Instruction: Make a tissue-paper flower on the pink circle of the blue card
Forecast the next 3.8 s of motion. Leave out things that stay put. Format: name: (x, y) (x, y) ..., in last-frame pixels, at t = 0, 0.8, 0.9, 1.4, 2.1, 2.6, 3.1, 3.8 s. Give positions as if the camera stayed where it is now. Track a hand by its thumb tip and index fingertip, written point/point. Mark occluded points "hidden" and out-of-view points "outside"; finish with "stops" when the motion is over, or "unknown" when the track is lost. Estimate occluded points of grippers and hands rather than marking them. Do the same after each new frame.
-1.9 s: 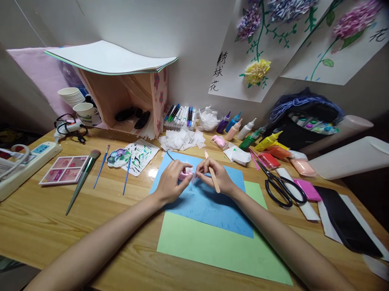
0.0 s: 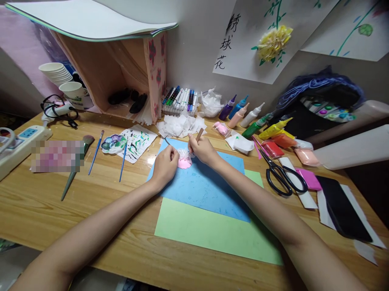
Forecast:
peach-handled tweezers: (197, 141) (206, 160) (205, 160) (200, 148) (202, 161) (203, 156) (191, 141) (207, 138)
right hand: (188, 134)/(191, 154) (199, 151)/(195, 164) (199, 151)/(195, 164) (193, 140)/(194, 158) (194, 154)/(195, 167) (195, 147)/(194, 162) (182, 135)/(189, 153) (203, 134)/(202, 137)

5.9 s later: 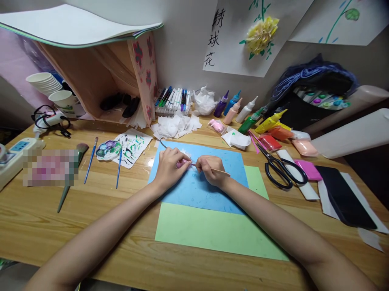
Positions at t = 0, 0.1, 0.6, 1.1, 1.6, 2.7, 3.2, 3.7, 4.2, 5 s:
peach-handled tweezers: (210, 168) (208, 166) (207, 161) (200, 149) (204, 155) (217, 144) (223, 141) stops
white tissue square: (190, 162) (190, 162) (183, 158) hidden hidden hidden hidden hidden hidden hidden
white tissue square: hidden hidden hidden hidden hidden hidden (156, 145) hidden hidden (189, 172)
left hand: (191, 162)/(190, 162) (191, 161)/(189, 160) (172, 150)/(177, 151) (171, 151)/(175, 152) (172, 151)/(175, 153) (173, 168)/(179, 157) unknown
right hand: (201, 159)/(201, 174) (198, 159)/(199, 172) (197, 152)/(196, 166) (190, 139)/(195, 158) (194, 146)/(197, 163) (215, 130)/(214, 148) (221, 128)/(218, 147) (222, 128)/(218, 146) (222, 127)/(217, 146) (221, 130)/(215, 148)

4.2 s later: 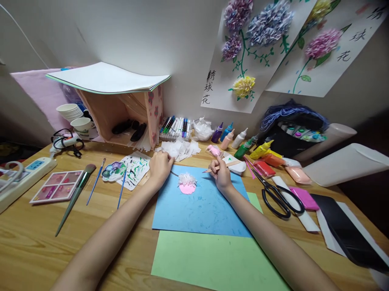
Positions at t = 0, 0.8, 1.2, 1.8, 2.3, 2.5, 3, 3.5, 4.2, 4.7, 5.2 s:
peach-handled tweezers: (221, 167) (220, 168) (220, 186) (208, 188) (205, 176) (208, 180) (204, 176) (206, 164) (197, 167) (193, 168) (202, 174)
white tissue square: hidden (189, 196) (188, 183) (188, 182) (187, 181) hidden hidden hidden hidden hidden hidden
white tissue square: hidden hidden hidden hidden hidden hidden hidden hidden hidden (184, 159) (184, 174)
left hand: (173, 157)/(170, 162) (188, 194)/(186, 195) (186, 187)/(184, 188) (184, 178)/(182, 178) (175, 169)/(174, 173) (175, 170)/(174, 173) (175, 170)/(175, 174) (174, 170)/(174, 174) (174, 168)/(174, 172) (174, 167)/(175, 168) (181, 172)/(181, 175)
right hand: (219, 154)/(215, 171) (218, 156)/(214, 173) (210, 176)/(209, 192) (196, 182)/(199, 192) (195, 167)/(197, 184) (199, 171)/(199, 188) (195, 168)/(196, 185) (197, 154)/(198, 170) (190, 162)/(188, 162) (188, 161)/(186, 163) (186, 174)/(191, 170)

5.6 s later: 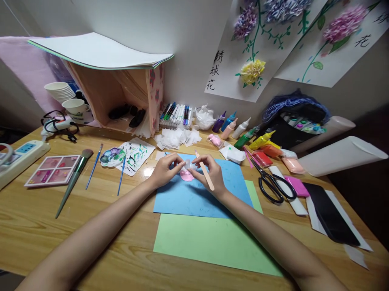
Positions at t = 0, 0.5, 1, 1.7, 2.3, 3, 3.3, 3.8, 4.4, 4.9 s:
peach-handled tweezers: (205, 171) (205, 178) (209, 181) (200, 170) (202, 160) (196, 152) (210, 142) (184, 147) (199, 153) (218, 174)
white tissue square: hidden hidden hidden hidden hidden hidden hidden (176, 143) (183, 159) (189, 170)
left hand: (185, 163)/(182, 168) (188, 171)/(184, 175) (186, 170)/(183, 173) (180, 156)/(176, 165) (180, 157)/(177, 166) (179, 157)/(177, 166) (178, 155)/(176, 165) (177, 155)/(175, 166) (181, 156)/(183, 153) (189, 176)/(187, 177)
right hand: (189, 170)/(196, 163) (196, 170)/(199, 171) (198, 172)/(198, 182) (190, 161)/(193, 174) (189, 153)/(195, 168) (184, 149)/(194, 162) (198, 138)/(200, 144) (180, 144)/(178, 145) (187, 158)/(193, 154) (210, 162)/(197, 175)

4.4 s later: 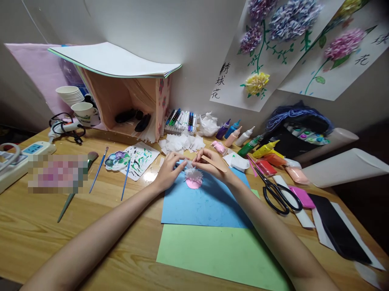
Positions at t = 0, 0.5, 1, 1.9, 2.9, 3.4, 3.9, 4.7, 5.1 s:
peach-handled tweezers: (205, 160) (225, 182) (211, 186) (196, 166) (212, 192) (206, 189) (206, 186) (189, 158) (209, 166)
white tissue square: (189, 165) (195, 177) (192, 178) (188, 174) hidden hidden hidden hidden hidden
left hand: (186, 162)/(188, 159) (195, 183)/(192, 183) (191, 176)/(189, 176) (184, 167)/(184, 172) stops
right hand: (193, 164)/(199, 161) (216, 169)/(202, 182) (199, 178)/(194, 189) (186, 164)/(191, 173) (197, 183)/(199, 193) (193, 181)/(196, 188) (192, 178)/(195, 187) (178, 160)/(187, 169) (195, 161)/(202, 174)

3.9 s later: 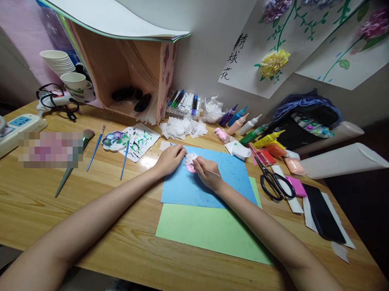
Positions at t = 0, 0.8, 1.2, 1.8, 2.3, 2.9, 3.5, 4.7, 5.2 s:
peach-handled tweezers: (207, 170) (191, 142) (212, 150) (204, 159) (193, 146) (228, 156) (225, 158) (215, 169) (211, 162)
white tissue square: (165, 145) (165, 145) (165, 145) (165, 145) (165, 145) (161, 144) (194, 165) (195, 157) (192, 156)
left hand: (185, 150)/(186, 155) (183, 149)/(184, 154) (184, 149)/(184, 156) (184, 149)/(184, 157) (183, 151)/(185, 155) (160, 142)/(158, 142) (194, 165)/(189, 165) (194, 151)/(190, 149) (184, 146)/(183, 148)
right hand: (193, 162)/(195, 171) (179, 144)/(188, 153) (198, 144)/(204, 158) (191, 154)/(197, 163) (181, 146)/(190, 155) (219, 147)/(218, 160) (219, 146)/(214, 160) (204, 161)/(202, 170) (200, 154)/(201, 165)

